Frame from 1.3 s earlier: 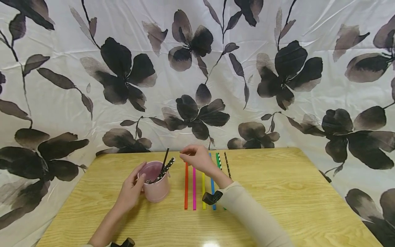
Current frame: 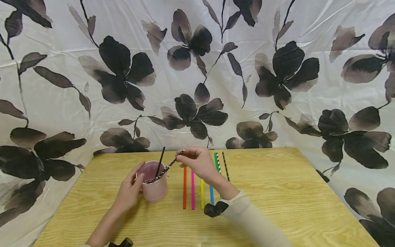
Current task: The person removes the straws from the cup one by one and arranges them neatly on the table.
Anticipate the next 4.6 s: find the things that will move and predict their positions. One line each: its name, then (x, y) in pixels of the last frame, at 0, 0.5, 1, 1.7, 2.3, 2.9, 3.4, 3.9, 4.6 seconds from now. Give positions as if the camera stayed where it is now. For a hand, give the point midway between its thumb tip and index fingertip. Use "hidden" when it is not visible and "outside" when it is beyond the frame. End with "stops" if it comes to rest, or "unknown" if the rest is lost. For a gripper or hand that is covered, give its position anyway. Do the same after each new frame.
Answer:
black patterned paper straw: (168, 167) (201, 145) (224, 153) (231, 158) (233, 166) (234, 169) stops
right hand: (172, 155) (204, 123) (218, 126) (222, 136) (222, 145) (223, 150) (224, 152) stops

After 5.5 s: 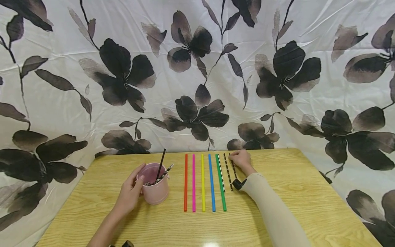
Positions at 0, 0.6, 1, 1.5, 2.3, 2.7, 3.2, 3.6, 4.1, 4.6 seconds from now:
black patterned paper straw: hidden hidden hidden (163, 175) (162, 176) (172, 163) (214, 152) (231, 155) (237, 158) (240, 162)
right hand: (223, 155) (218, 148) (195, 148) (172, 163) (164, 170) (179, 149) (212, 126) (221, 129) (226, 134) (227, 139)

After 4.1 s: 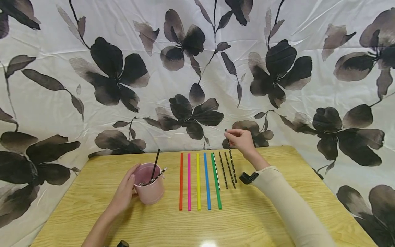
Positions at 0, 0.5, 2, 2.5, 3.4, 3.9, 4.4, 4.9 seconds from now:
black patterned paper straw: (231, 156) (234, 160) (235, 168) stops
right hand: (220, 133) (222, 138) (224, 152) stops

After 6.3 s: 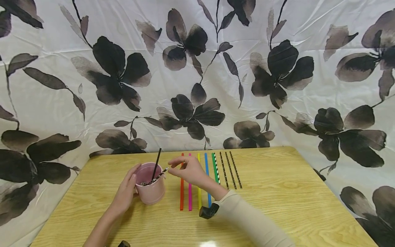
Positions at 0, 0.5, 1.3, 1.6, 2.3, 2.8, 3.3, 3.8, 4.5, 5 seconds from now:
black patterned paper straw: (157, 176) (158, 176) (160, 173) (178, 163) (233, 153) (240, 156) (242, 161) (241, 166) stops
right hand: (164, 167) (159, 171) (160, 165) (177, 147) (221, 128) (226, 134) (229, 142) (229, 147) (228, 151) (228, 153)

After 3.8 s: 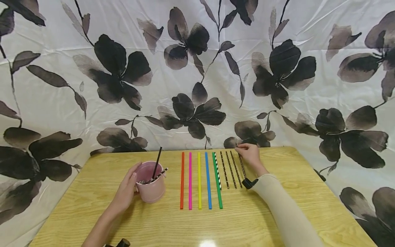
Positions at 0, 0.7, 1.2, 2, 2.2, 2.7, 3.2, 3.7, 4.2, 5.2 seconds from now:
right hand: (230, 147) (228, 151) (229, 153) (229, 154) (229, 154) (229, 154) (228, 151) (207, 148) (177, 160) (158, 172)

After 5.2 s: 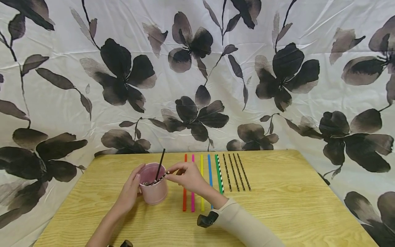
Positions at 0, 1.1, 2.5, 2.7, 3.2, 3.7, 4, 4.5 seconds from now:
black straw with white marks: (159, 179) (219, 173) (234, 222) (234, 224) stops
right hand: (162, 174) (223, 147) (221, 190) (221, 193) stops

